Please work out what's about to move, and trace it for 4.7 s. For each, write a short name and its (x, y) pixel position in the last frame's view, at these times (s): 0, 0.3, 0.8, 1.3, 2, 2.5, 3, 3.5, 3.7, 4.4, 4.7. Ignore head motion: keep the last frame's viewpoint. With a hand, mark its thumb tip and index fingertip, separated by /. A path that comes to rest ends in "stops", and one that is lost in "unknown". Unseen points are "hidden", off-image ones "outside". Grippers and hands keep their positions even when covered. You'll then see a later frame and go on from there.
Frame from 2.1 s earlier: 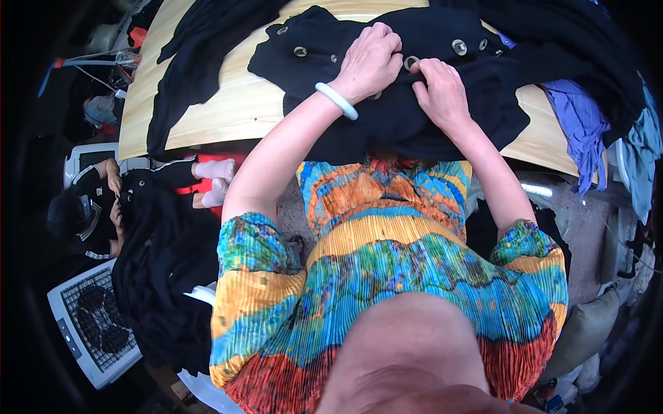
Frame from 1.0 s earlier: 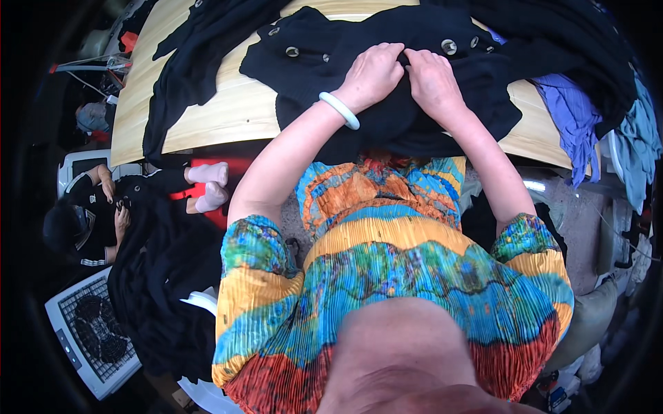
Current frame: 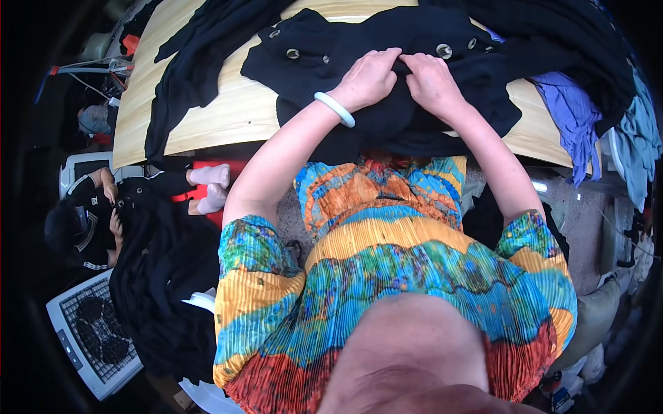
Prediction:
black buttoned cardigan: (399, 103) (398, 102) (398, 104) (389, 90) (400, 106) (396, 104) (400, 108) (402, 105) (401, 106) (414, 111) (416, 115)
left hand: (390, 71)/(398, 49) (386, 66)/(397, 49) (377, 95)/(371, 68) (315, 114)/(308, 94) (406, 81)/(396, 70) (405, 70)/(399, 62) (406, 85)/(404, 69) (398, 74)/(405, 63) (400, 74)/(405, 62) (438, 81)/(436, 61) (434, 88)/(435, 73)
right hand: (413, 73)/(404, 60) (416, 69)/(403, 57) (407, 77)/(413, 67) (434, 88)/(433, 81) (420, 98)/(415, 90) (416, 92)/(419, 80) (418, 87)/(418, 75) (420, 82)/(415, 74) (417, 82)/(415, 80) (453, 106)/(449, 97) (449, 106)/(445, 97)

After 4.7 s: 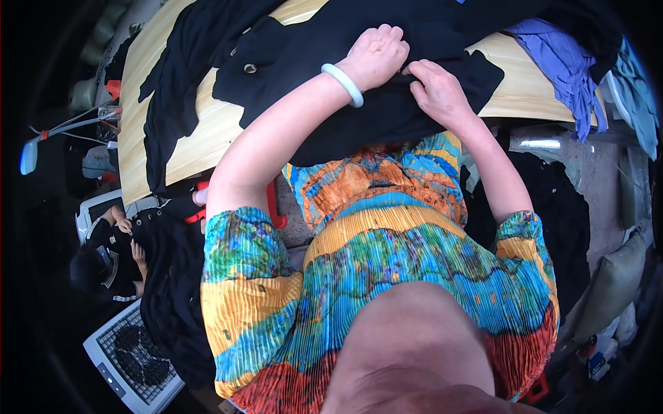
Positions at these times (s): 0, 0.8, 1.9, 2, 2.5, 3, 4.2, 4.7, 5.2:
black buttoned cardigan: (385, 98) (380, 84) (386, 96) (386, 94) (380, 88) (388, 104) (400, 78) (405, 85) (397, 82)
left hand: (399, 65)/(396, 50) (401, 33)/(397, 40) (397, 48)/(394, 39) (394, 46)/(393, 37) (398, 54)/(399, 44) (442, 66)/(436, 48) (449, 44)/(440, 32) (442, 41)/(439, 31) (446, 43)/(442, 43)
right hand: (417, 81)/(411, 72) (418, 62)/(416, 52) (416, 54)/(418, 43) (417, 54)/(417, 45) (418, 55)/(417, 54) (451, 93)/(451, 82) (469, 54)/(467, 33) (466, 51)/(463, 34) (457, 46)/(452, 41)

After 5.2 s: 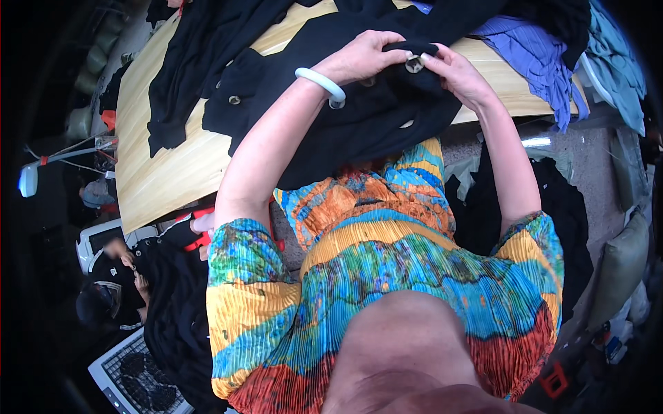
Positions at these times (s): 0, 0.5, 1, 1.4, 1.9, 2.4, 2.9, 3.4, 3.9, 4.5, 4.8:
black buttoned cardigan: (368, 101) (328, 109) (310, 118) (345, 86) (562, 142) (611, 339) hidden hidden hidden hidden hidden
black buttoned cardigan: (232, 95) (232, 95) (232, 95) (232, 95) (232, 95) (232, 95) (232, 95) (318, 92) (332, 102) (333, 100) (325, 98)
left hand: (409, 57)/(407, 57) (282, 177)/(245, 141) (279, 167)/(264, 140) (231, 179)/(227, 162) (322, 78)/(308, 39) (327, 78)/(323, 53) (238, 123)/(229, 114) (239, 102)/(226, 85) (251, 119)/(247, 122) (248, 81)/(241, 93) (218, 69)/(227, 74)
right hand: (420, 59)/(417, 54) (469, 57)/(473, 47) (316, 118)/(311, 105) (284, 170)/(243, 120) (649, 225)/(654, 197) unknown

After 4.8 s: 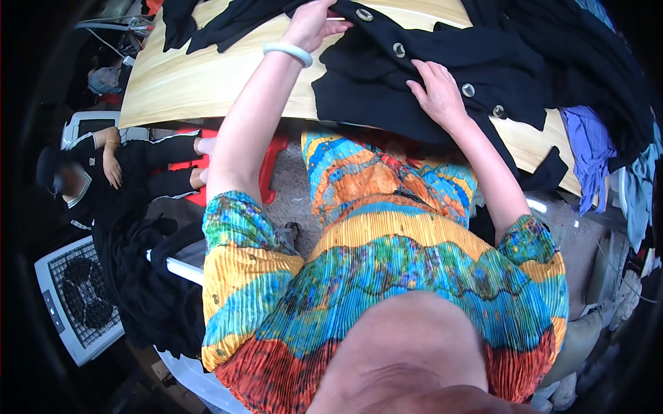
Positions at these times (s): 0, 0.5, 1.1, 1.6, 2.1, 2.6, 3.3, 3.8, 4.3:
left hand: outside/(347, 3) outside outside/(339, 1) (344, 29)/(347, 26) (361, 64)/(364, 69) (364, 68)/(363, 73) (371, 68)/(369, 66) (373, 88)/(365, 77) (367, 89)/(363, 82)
right hand: (416, 80)/(417, 62) (443, 23)/(440, 10) (336, 94)/(329, 72) (339, 143)/(348, 121) (383, 103)/(377, 95) (385, 86)/(384, 78) (384, 77)/(387, 66) (377, 79)/(379, 77) (375, 83)/(378, 83)

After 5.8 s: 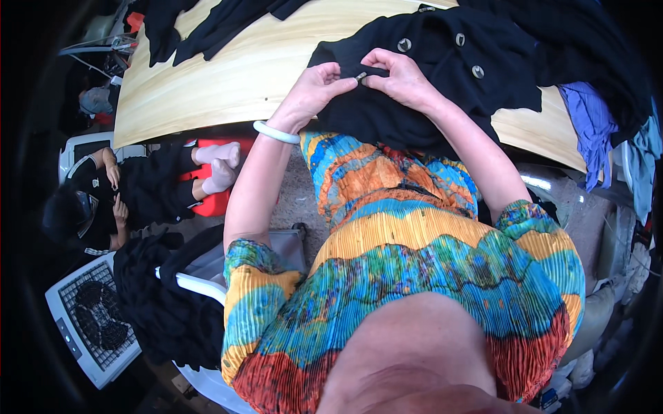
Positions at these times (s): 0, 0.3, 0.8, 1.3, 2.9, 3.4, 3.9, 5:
black buttoned cardigan: (430, 78) (433, 76) (428, 76) (436, 83) (412, 90) (417, 83) (426, 53) (426, 82)
left hand: (354, 78)/(352, 79) (355, 68)/(351, 69) (295, 37)/(310, 32) (277, 41)/(291, 35) (257, 52)/(271, 46) (237, 39)/(250, 31) (246, 45)/(255, 37) (374, 73)/(368, 65)
right hand: (367, 80)/(364, 69) (364, 73)/(364, 63) (425, 110)/(435, 93) (497, 128)/(499, 131) (476, 132)/(478, 104) (530, 78)/(533, 67) unknown

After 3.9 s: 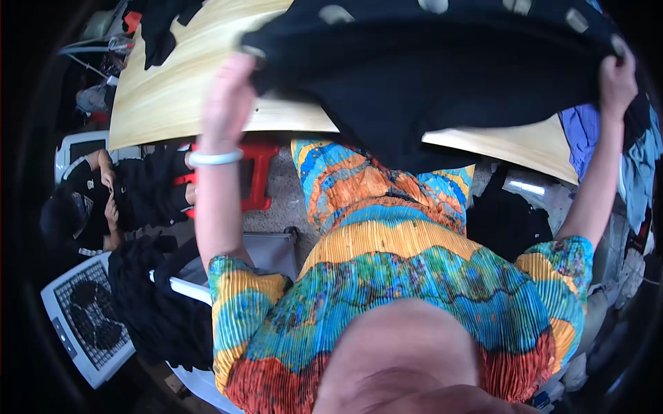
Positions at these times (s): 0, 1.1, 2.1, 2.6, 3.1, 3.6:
black buttoned cardigan: (414, 67) (416, 93) (418, 96) (420, 97) (417, 97) (414, 100)
left hand: (236, 59)/(245, 50) (364, 84)/(359, 75) (377, 72)/(373, 70) (381, 95)/(384, 70) (372, 83)/(380, 70) (371, 86)/(382, 71)

